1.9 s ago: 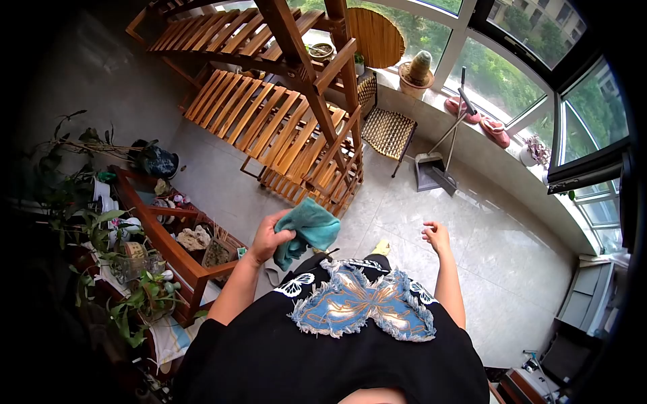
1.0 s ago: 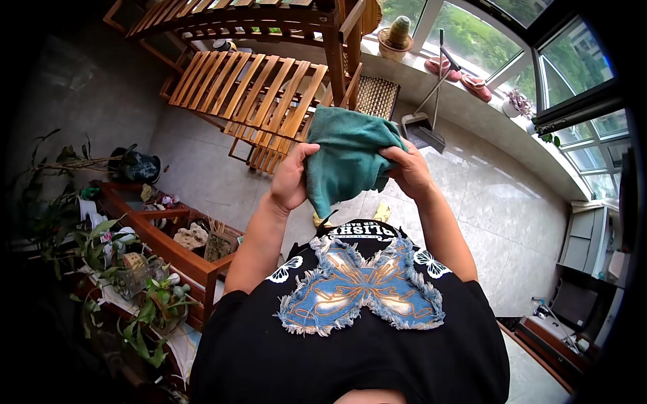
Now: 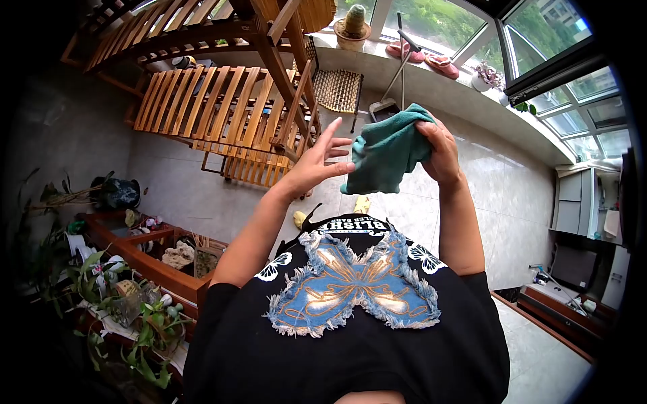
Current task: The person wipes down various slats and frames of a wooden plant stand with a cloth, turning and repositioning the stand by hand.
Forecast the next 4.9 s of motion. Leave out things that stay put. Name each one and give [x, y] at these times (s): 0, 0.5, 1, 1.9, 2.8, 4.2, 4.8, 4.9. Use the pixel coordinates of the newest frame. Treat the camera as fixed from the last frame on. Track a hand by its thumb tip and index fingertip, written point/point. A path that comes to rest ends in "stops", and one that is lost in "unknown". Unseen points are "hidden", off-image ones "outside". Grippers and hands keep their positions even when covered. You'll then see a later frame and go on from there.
teal cleaning cloth: [389, 149] [400, 135] [349, 118] [345, 128] [327, 156] [298, 122] outside hidden
left hand: [355, 166]/[339, 123] [353, 129]/[358, 130] [338, 105]/[343, 104] [339, 128]/[332, 106] [307, 136]/[333, 113] [299, 142]/[278, 108] outside outside
right hand: [420, 123]/[403, 109] [454, 109]/[443, 96] [344, 180]/[338, 151] [404, 145]/[374, 106] [350, 162]/[330, 140] [344, 160]/[332, 100] unknown

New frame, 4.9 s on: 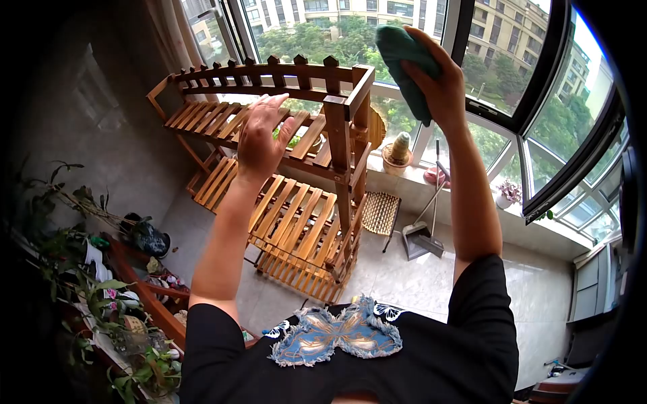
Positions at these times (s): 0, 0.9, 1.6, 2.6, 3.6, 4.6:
teal cleaning cloth: [406, 65] [352, 166] [408, 168] [360, 237] [358, 237] [365, 188]
left hand: [292, 116]/[285, 95] [305, 124]/[298, 108] [307, 123]/[301, 108] [299, 125]/[298, 109] [303, 123]/[294, 109] [290, 125]/[284, 109]
right hand: [413, 59]/[421, 28] [359, 191]/[344, 180] [410, 165]/[409, 142] [360, 243]/[363, 220] [366, 243]/[363, 225] [364, 201]/[372, 178]

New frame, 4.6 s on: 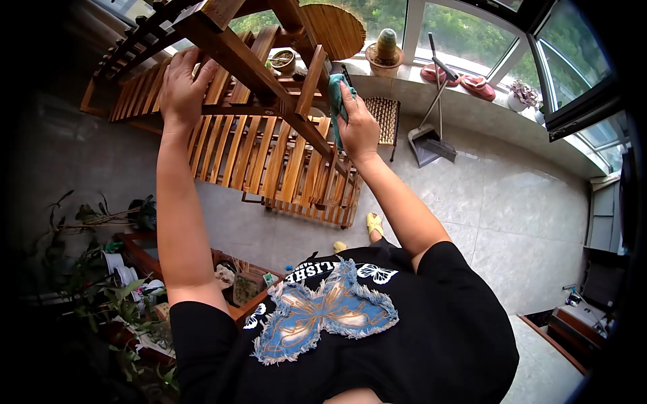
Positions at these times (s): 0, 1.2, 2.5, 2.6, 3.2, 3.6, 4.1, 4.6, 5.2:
teal cleaning cloth: [337, 103] [343, 145] [263, 220] [252, 214] [257, 173] [255, 173] [192, 148] [180, 128] [177, 128]
left hand: [208, 63]/[200, 48] [188, 71]/[188, 48] [222, 168]/[211, 152] [224, 174]/[213, 159] [229, 192]/[218, 173] [201, 192]/[199, 178] [167, 146]/[167, 139] [166, 144]/[173, 148] [168, 144]/[177, 143]
right hand: [341, 119]/[342, 89] [348, 151]/[351, 132] [251, 232]/[270, 193] [244, 224]/[258, 190] [268, 185]/[252, 168] [266, 187]/[250, 168] [194, 152]/[189, 134] [183, 138]/[180, 130] [180, 129]/[175, 119]

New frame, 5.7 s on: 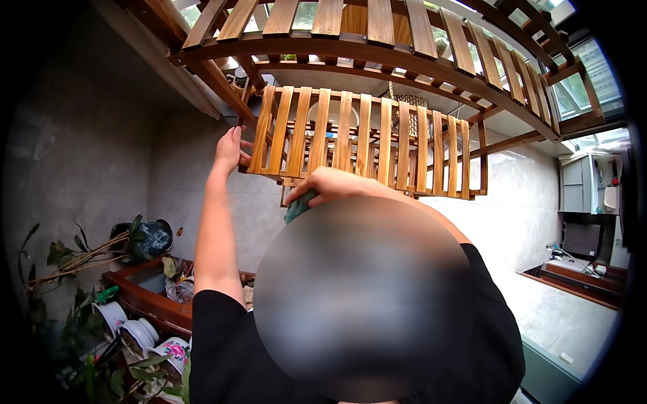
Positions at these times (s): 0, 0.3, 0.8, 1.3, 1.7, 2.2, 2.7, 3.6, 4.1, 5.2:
teal cleaning cloth: [298, 206] [326, 88] [346, 111] [367, 177] [382, 141] [436, 116] [450, 172] [453, 184] [441, 185] [411, 176]
right hand: [312, 206]/[288, 201] [333, 100]/[324, 84] [354, 116]/[345, 96] [373, 175]/[361, 156] [384, 159]/[372, 145] [439, 121]/[439, 100] [457, 165]/[453, 147] [446, 202]/[453, 176] [436, 201]/[443, 177] [414, 183]/[418, 155]

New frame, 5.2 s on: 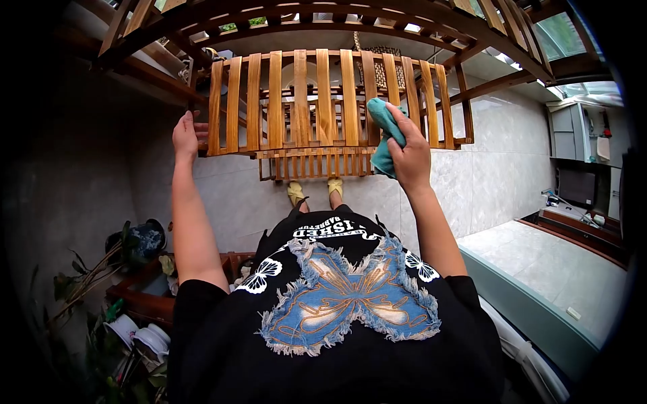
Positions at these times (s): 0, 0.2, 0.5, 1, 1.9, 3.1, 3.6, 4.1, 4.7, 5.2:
teal cleaning cloth: [385, 131] [365, 142] [358, 154] [319, 181] [223, 139] [193, 67] [200, 74] [217, 107] [227, 124] [200, 37]
left hand: [188, 110]/[199, 112] [189, 111]/[200, 113] [190, 111]/[201, 113] [191, 110]/[201, 113] [193, 108]/[202, 112] [196, 110]/[198, 105] [197, 110]/[197, 104] [197, 110]/[197, 105] [226, 126]/[237, 107] [213, 29]/[192, 30]
right hand: [391, 138]/[390, 106] [363, 171]/[353, 143] [366, 152]/[355, 124] [330, 173]/[307, 155] [237, 166]/[215, 157] [194, 66]/[172, 59] [211, 66]/[190, 45] [226, 127]/[206, 112] [249, 152]/[221, 101] [428, 99]/[444, 73]

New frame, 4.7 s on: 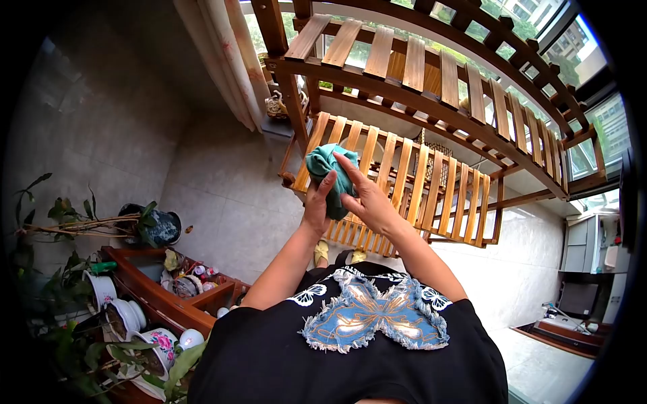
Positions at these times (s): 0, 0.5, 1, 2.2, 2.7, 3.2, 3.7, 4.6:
teal cleaning cloth: [332, 172] [331, 93] [327, 96] [432, 135] [451, 135] [474, 143] [501, 160] [453, 162]
left hand: [330, 172]/[336, 161] [343, 93]/[327, 83] [326, 76]/[320, 69] [439, 122]/[432, 111] [458, 126]/[455, 113] [480, 147]/[476, 133] [495, 168]/[496, 150] [439, 155]/[454, 153]
right hand: [343, 199]/[339, 153] [466, 201]/[484, 182] [460, 204]/[472, 190] [458, 204]/[464, 197] [457, 204]/[459, 205] stops

